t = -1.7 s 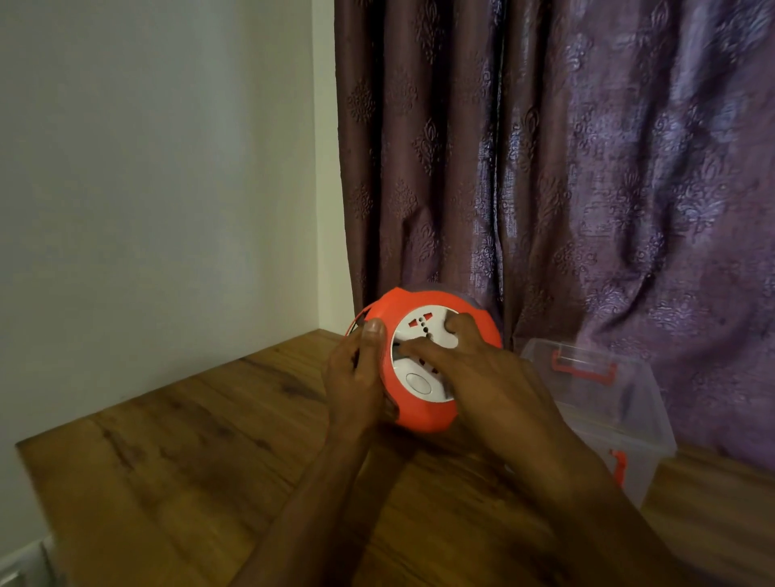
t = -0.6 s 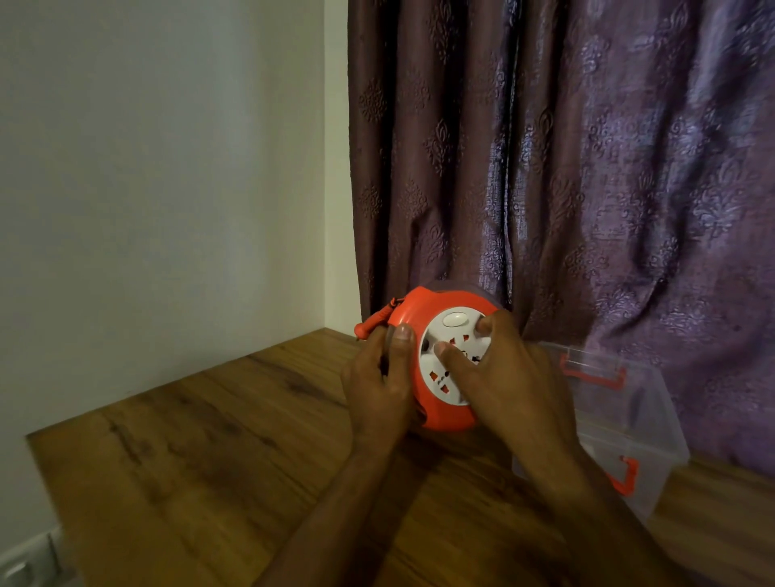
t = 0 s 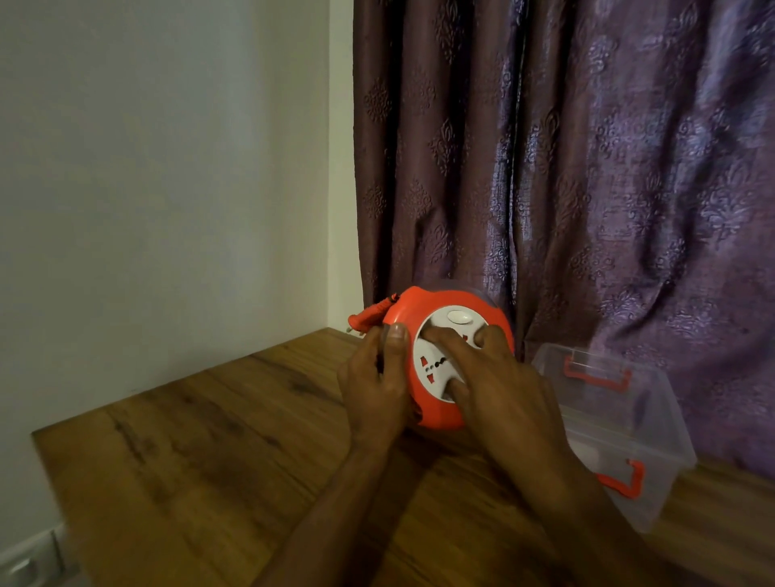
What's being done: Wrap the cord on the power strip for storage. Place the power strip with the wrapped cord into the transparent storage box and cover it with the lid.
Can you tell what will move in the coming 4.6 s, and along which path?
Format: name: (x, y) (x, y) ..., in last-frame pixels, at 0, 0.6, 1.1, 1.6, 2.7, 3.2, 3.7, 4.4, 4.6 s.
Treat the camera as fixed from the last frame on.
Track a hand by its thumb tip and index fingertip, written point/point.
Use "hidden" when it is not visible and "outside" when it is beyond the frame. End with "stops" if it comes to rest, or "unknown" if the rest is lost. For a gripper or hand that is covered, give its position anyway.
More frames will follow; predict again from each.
orange and white round power strip reel: (448, 355) (462, 353) (439, 365) (445, 359) (442, 370) (338, 422) (308, 524) (304, 554) (304, 554)
transparent storage box with red handles: (612, 427) (612, 427) (612, 427) (612, 427) (612, 427) (612, 427) (612, 427) (610, 445) (603, 442)
left hand: (398, 326)/(414, 321) (374, 306)/(387, 320) (355, 311)/(370, 320) (399, 323)/(386, 315) (400, 327)/(366, 310) (291, 363)/(304, 372) (280, 443)/(275, 454) (543, 449)/(545, 392) (534, 450)/(554, 408)
right hand: (441, 381)/(431, 320) (449, 374)/(435, 322) (429, 382)/(418, 332) (436, 379)/(420, 324) (415, 382)/(442, 326) (406, 382)/(431, 356) (366, 487)/(389, 520) (641, 386)/(628, 384) (643, 412)/(630, 411)

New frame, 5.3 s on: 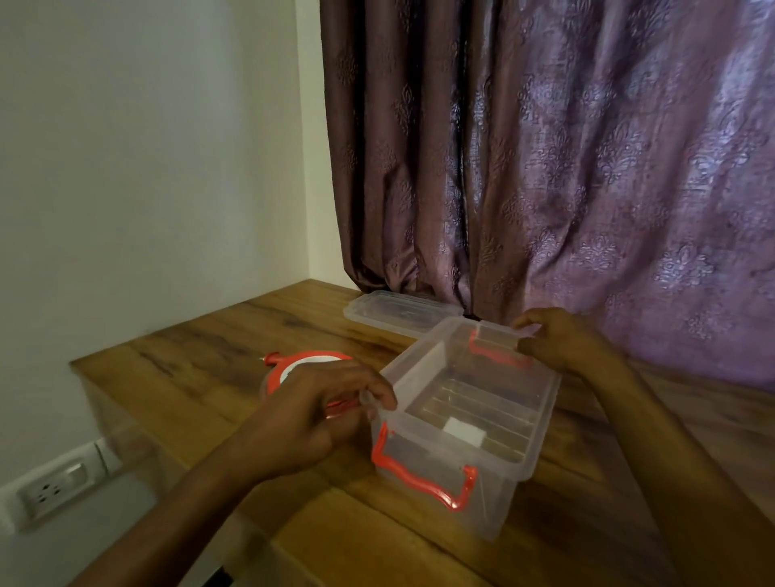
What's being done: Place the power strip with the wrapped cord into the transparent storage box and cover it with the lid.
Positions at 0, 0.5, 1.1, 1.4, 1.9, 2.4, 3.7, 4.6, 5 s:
orange and white round power strip reel: (305, 373) (305, 373) (316, 384) (314, 355) (422, 275) (485, 357) (478, 404) (445, 380) (445, 380)
transparent storage box with red handles: (466, 420) (429, 412) stops
left hand: (372, 405)/(388, 397) (285, 359)/(297, 348) (286, 386)/(261, 374) (288, 359)/(256, 336) (369, 285)/(339, 258) (416, 331)/(424, 343) (436, 375)/(414, 394) (368, 314)/(371, 301) unknown
right hand: (516, 347)/(512, 330) (470, 299)/(464, 297) (343, 373)/(351, 361) (341, 341)/(346, 327) (445, 231)/(438, 227) (479, 303)/(456, 292) (447, 358)/(449, 352) (470, 296)/(459, 282) unknown

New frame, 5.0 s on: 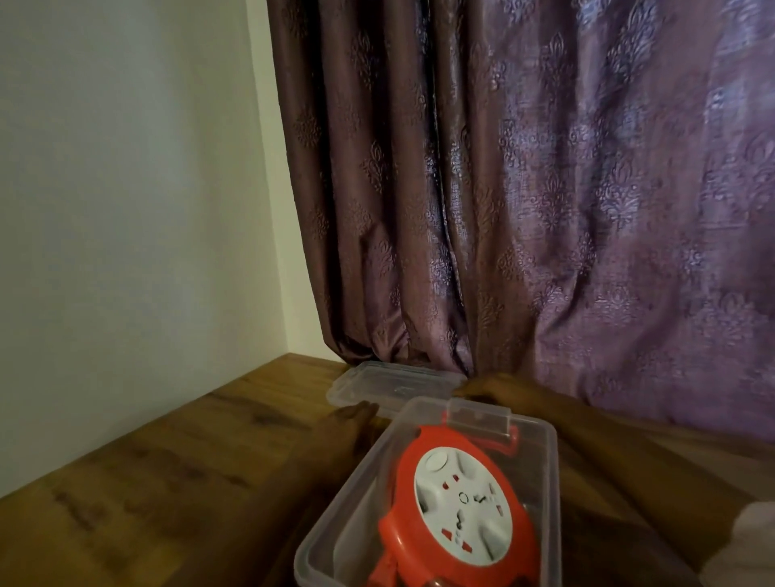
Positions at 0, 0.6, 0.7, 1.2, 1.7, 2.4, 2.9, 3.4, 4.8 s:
transparent plastic lid: (400, 386) (411, 371) (419, 356) (400, 300) (444, 463) (458, 503) (453, 508) (458, 518) (437, 493)

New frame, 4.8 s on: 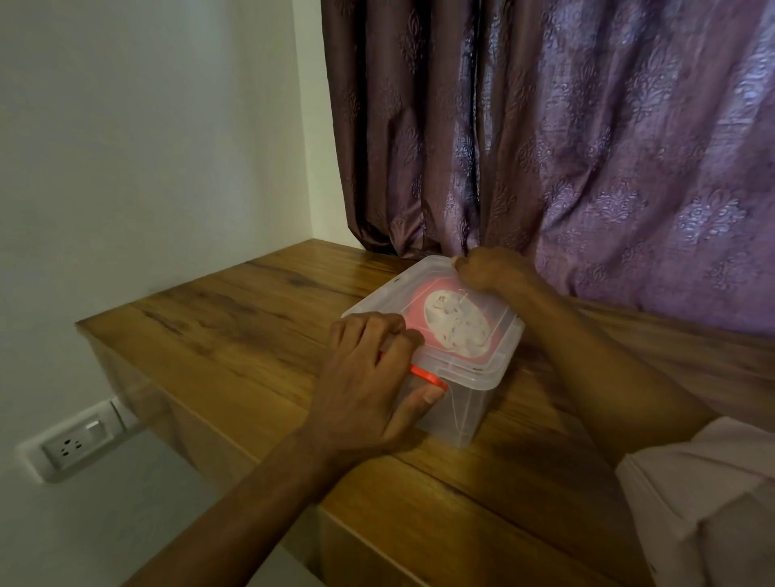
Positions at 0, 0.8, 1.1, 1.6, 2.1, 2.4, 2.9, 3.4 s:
orange and white round power strip reel: (454, 324) (407, 324) (394, 327) (394, 327) (394, 327) (398, 309) (424, 265) (425, 243)
transparent storage box with red handles: (441, 358) (400, 340) (366, 337) (364, 335) (364, 335) (385, 322) (420, 269) (419, 249)
transparent plastic lid: (438, 317) (398, 298) (362, 289) (364, 290) (364, 290) (385, 282) (423, 242) (422, 229)
left hand: (435, 372)/(416, 337) (288, 294)/(315, 295) (409, 311)/(398, 279) (435, 335)/(435, 275) (434, 330)/(419, 279) (345, 307)/(329, 278) (384, 290)/(369, 233) (382, 280)/(365, 220)
right hand: (459, 256)/(476, 254) (454, 270)/(471, 305) (434, 275)/(431, 307) (442, 276)/(444, 288) (446, 277)/(449, 275) (464, 261)/(466, 249) (428, 287)/(423, 249) (409, 269)/(414, 227)

